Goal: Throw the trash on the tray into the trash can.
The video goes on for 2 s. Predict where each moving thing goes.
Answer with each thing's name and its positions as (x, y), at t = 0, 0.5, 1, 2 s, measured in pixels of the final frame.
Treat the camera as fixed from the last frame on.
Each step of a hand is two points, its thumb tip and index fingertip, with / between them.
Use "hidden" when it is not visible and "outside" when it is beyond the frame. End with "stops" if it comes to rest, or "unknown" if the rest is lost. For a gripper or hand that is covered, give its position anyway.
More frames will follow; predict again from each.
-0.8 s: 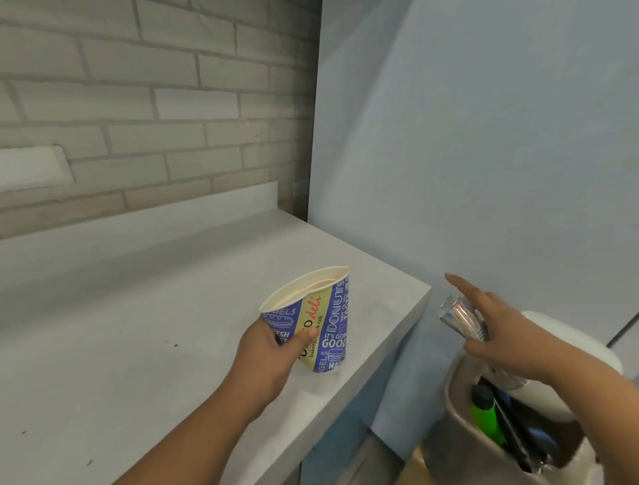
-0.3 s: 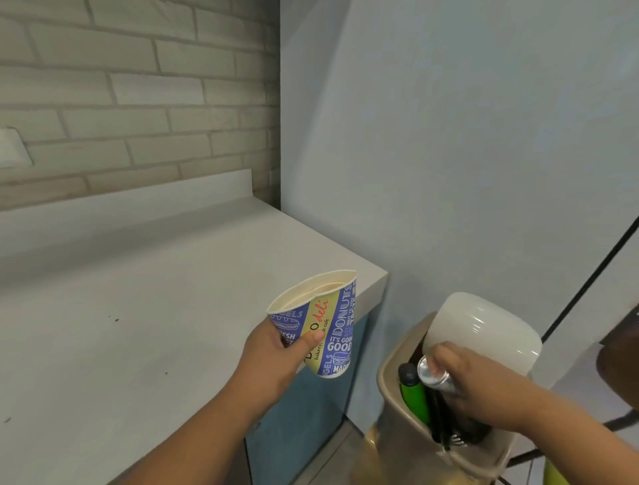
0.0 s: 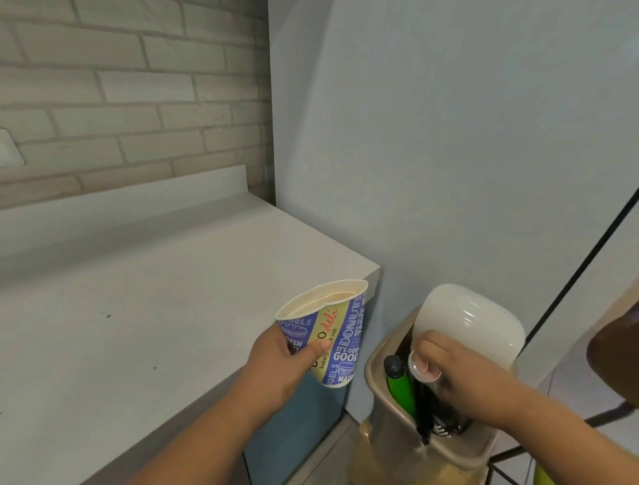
blue and yellow printed paper cup: (329, 333) (348, 334) (407, 339) (427, 384)
silver drink can: (426, 370) (442, 403) (459, 393) hidden
left hand: (325, 342)/(321, 321) (345, 342)/(342, 318) (401, 352)/(404, 312) (360, 346)/(370, 332)
right hand: (425, 377)/(408, 365) (422, 388)/(418, 388) (410, 343)/(399, 303) (435, 399)/(406, 365)

